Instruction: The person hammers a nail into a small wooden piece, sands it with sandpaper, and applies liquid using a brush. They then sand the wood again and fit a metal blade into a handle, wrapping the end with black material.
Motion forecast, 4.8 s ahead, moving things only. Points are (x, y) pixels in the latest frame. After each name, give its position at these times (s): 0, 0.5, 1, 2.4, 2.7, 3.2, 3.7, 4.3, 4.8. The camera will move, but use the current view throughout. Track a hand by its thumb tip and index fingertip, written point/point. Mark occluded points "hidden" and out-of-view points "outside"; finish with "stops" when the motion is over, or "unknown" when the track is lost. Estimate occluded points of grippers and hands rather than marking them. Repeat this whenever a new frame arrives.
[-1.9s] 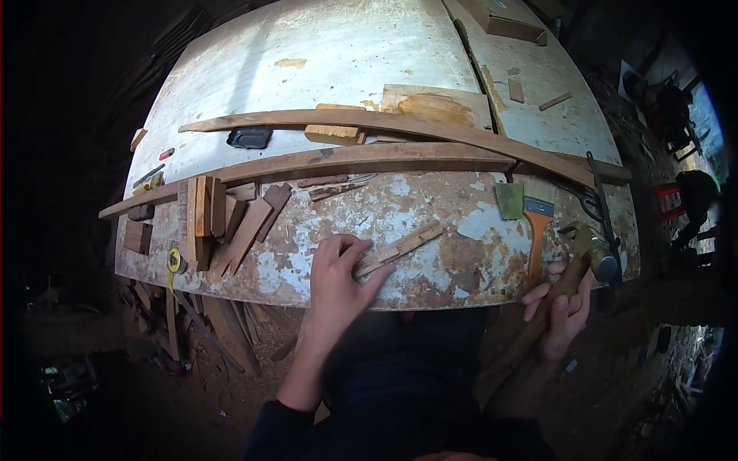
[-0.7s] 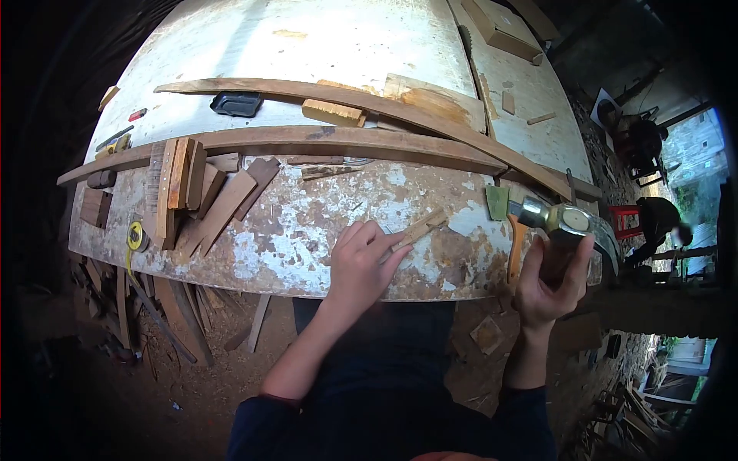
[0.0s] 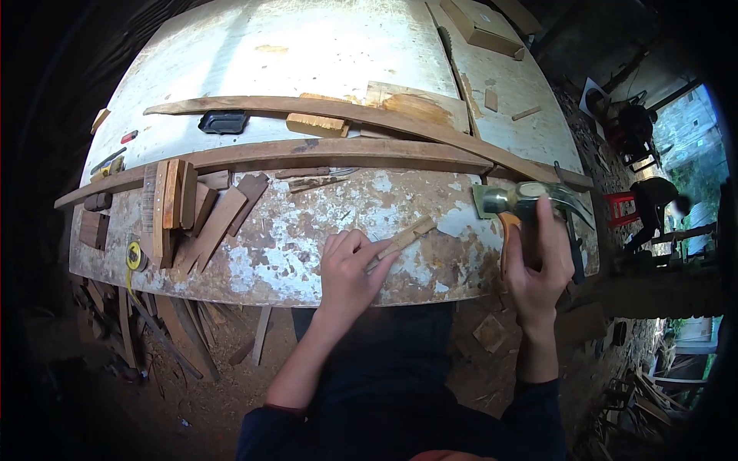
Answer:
claw hammer with wooden handle: (530, 230) (520, 232) (506, 243) (515, 239) (512, 261) (564, 215) (560, 206) stops
small notched wooden piece: (398, 243) (397, 247) (406, 252) (407, 257) (412, 254) (415, 256) (410, 248) (408, 236) (408, 233)
green-backed sandpaper piece: (482, 199) (482, 199) (482, 199) (482, 199) (482, 199) (482, 199) (482, 199) (491, 187) (459, 225)
left hand: (394, 257)/(386, 244) (394, 259)/(385, 245) (398, 266)/(390, 255) (404, 272)/(397, 252) (403, 272)/(396, 257) (405, 271)/(398, 258) (399, 264)/(394, 244) (391, 259)/(392, 231) (387, 258)/(385, 241)
right hand: (516, 227)/(538, 189) (507, 227)/(525, 193) (490, 243)/(446, 224) (499, 246)/(517, 190) (500, 262)/(527, 214) (549, 200)/(569, 155) (518, 235)/(533, 207) (496, 202)/(502, 191) (470, 238)/(465, 211)

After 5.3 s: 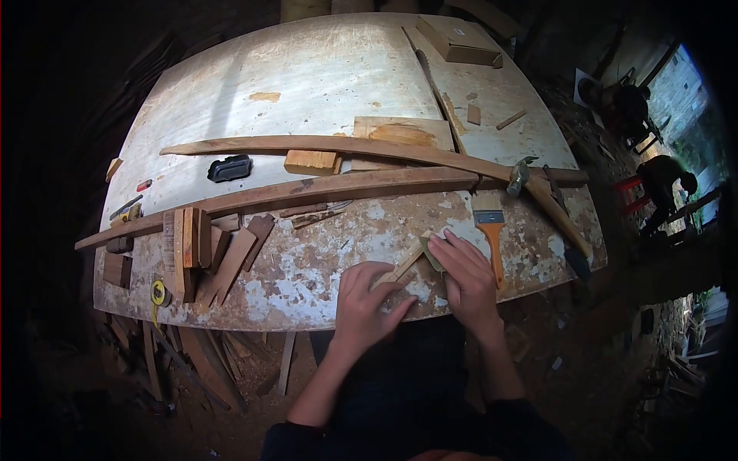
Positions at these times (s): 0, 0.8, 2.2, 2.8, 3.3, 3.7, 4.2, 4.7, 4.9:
small notched wooden piece: (405, 264) (396, 267) (405, 264) (409, 261) (406, 245) (394, 244) (384, 244) (406, 226) (392, 237)
green-backed sandpaper piece: (436, 254) (441, 241) (420, 267) (410, 259) (397, 259) (418, 212) (401, 229) (391, 240) (405, 215)
left hand: (402, 291)/(399, 279) (390, 284)/(379, 258) (399, 280)/(387, 248) (401, 285)/(390, 264) (396, 275)/(386, 251) (384, 268)/(372, 248) (385, 259)/(369, 243) (390, 258)/(376, 238) (387, 255)/(374, 235)
right hand: (451, 267)/(433, 242) (441, 258)/(425, 236) (431, 278)/(407, 263) (418, 279)/(404, 254) (395, 303)/(396, 244) (395, 267)/(408, 208) (384, 285)/(398, 219) (377, 303)/(388, 234) (382, 269)/(401, 210)

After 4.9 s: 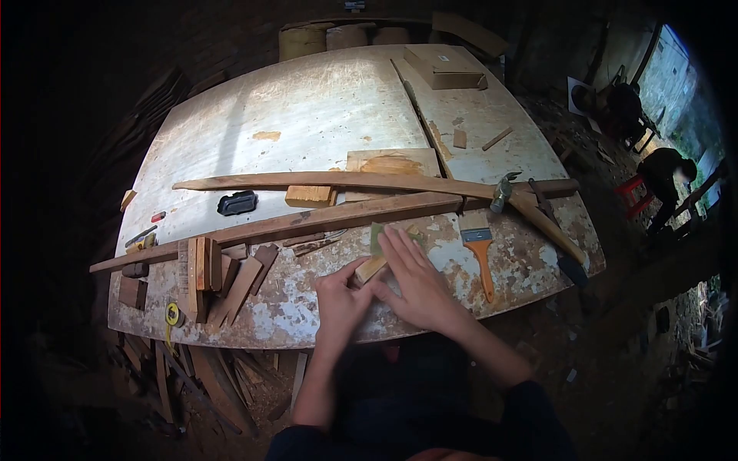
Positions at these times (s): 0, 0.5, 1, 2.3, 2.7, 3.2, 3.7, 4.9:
small notched wooden piece: (381, 259) (380, 255) (379, 255) (375, 258) (378, 250) (369, 267) (375, 275) (382, 277)
green-backed sandpaper piece: (390, 239) (396, 228) (399, 225) (387, 229) (362, 258) (369, 249) (381, 251) (399, 246)
left hand: (376, 275)/(364, 258) (374, 275)/(363, 263) (373, 274)/(363, 272) (368, 282)/(357, 271) (365, 283)/(353, 271) (365, 282)/(353, 270) (373, 292)/(360, 275) (378, 301)/(367, 289)
right hand: (369, 286)/(385, 234) (372, 269)/(390, 222) (378, 261)/(397, 217) (367, 270)/(387, 222) (349, 308)/(354, 255) (355, 301)/(361, 245) (366, 299)/(376, 249) (380, 300)/(393, 252)

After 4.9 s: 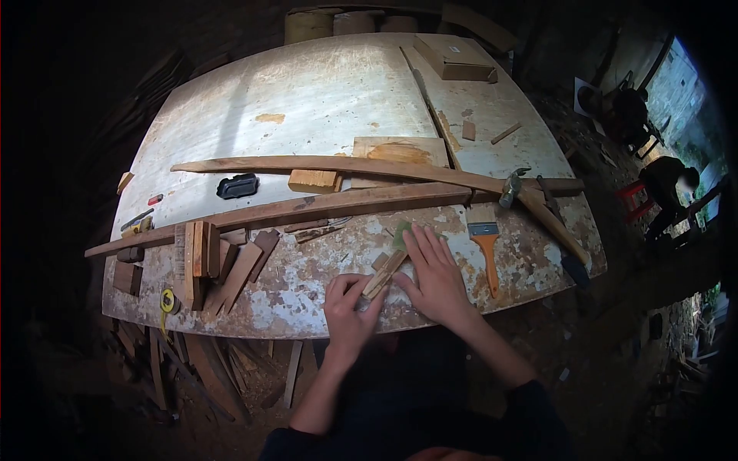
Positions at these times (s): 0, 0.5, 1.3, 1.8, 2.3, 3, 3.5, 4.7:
green-backed sandpaper piece: (407, 236) (403, 238) (403, 234) (403, 233) (384, 250) (374, 276) (370, 276) (397, 236)
right hand: (386, 292)/(400, 242) (384, 282)/(401, 234) (384, 277)/(400, 233) (383, 274)/(399, 229) (370, 291)/(384, 242) (360, 330)/(362, 276) (363, 319)/(367, 266) (373, 294)/(386, 242)

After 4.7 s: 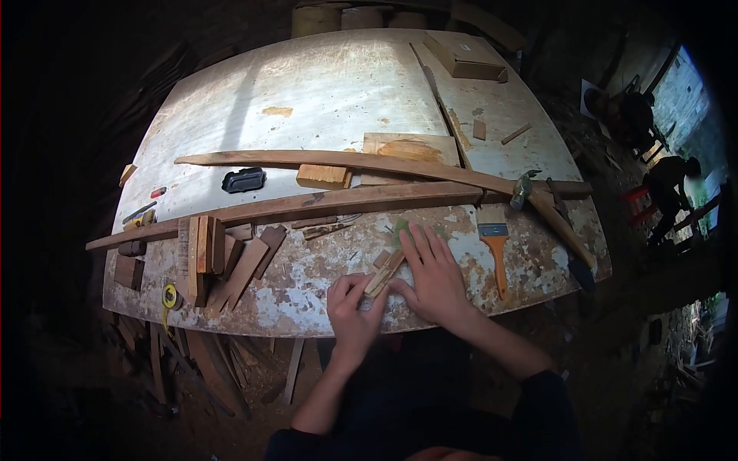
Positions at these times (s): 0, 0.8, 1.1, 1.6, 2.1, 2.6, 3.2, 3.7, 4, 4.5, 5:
small notched wooden piece: (390, 267) (391, 268) (385, 272) (386, 269) (387, 267) (387, 266) (386, 268) (397, 264) (409, 274) (415, 268) (413, 266)
green-backed sandpaper piece: (409, 235) (408, 237) (392, 254) (401, 242) (410, 228) (408, 229) (404, 243) (452, 255) (472, 264) (413, 284) (428, 268)
left hand: (385, 289)/(375, 277) (386, 290)/(376, 276) (382, 288)/(371, 274) (383, 287)/(372, 273) (383, 287)/(371, 273) (382, 290)/(370, 274) (381, 286)/(369, 271) (383, 288)/(373, 265) (391, 294)/(380, 267) (396, 297)/(377, 264) (396, 295)/(378, 259)
right hand: (383, 294)/(398, 241) (385, 294)/(396, 243) (376, 305)/(385, 255) (383, 296)/(390, 247) (390, 278)/(402, 230) (390, 267)/(405, 221) (405, 279)/(399, 241) (454, 265)/(458, 251) (474, 273)/(480, 262) (420, 309)/(409, 291) (441, 297)/(421, 268)

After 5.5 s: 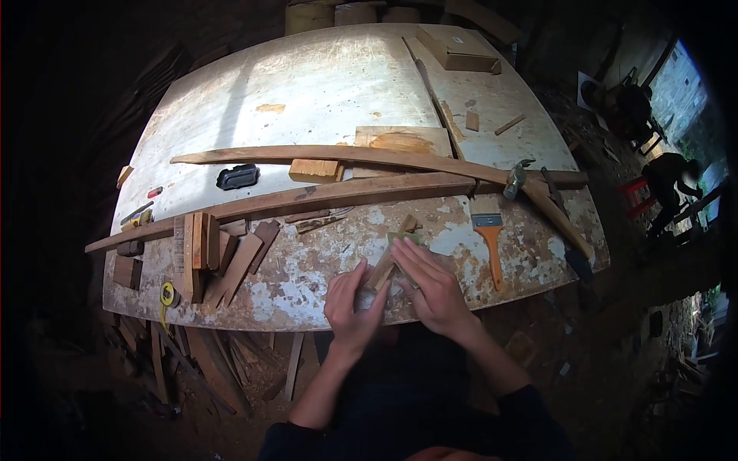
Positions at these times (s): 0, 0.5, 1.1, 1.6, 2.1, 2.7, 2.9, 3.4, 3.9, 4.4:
small notched wooden piece: (390, 256) (390, 245) (388, 249) (379, 232) (379, 268) (356, 266) (359, 269) (366, 284) stops
green-backed sandpaper piece: (405, 252) (410, 237) (406, 235) (462, 244) (446, 237) (424, 252) (430, 251) (435, 243) (437, 245) (440, 251)
left hand: (384, 283)/(363, 257) (379, 263)/(365, 243) (383, 264)/(370, 242) (392, 226)/(376, 196) (428, 258)/(426, 241) (404, 253)/(395, 248) (408, 256)/(400, 249) (415, 270)/(406, 265) (422, 278)/(415, 272) (420, 278)/(418, 254)
right hand: (403, 283)/(394, 249) (401, 255)/(400, 223) (402, 256)/(395, 229) (470, 245)/(453, 226) (441, 247)/(439, 219) (426, 272)/(416, 241) (431, 261)/(422, 234) (432, 252)/(425, 224) (431, 257)/(425, 231) (438, 267)/(430, 241)

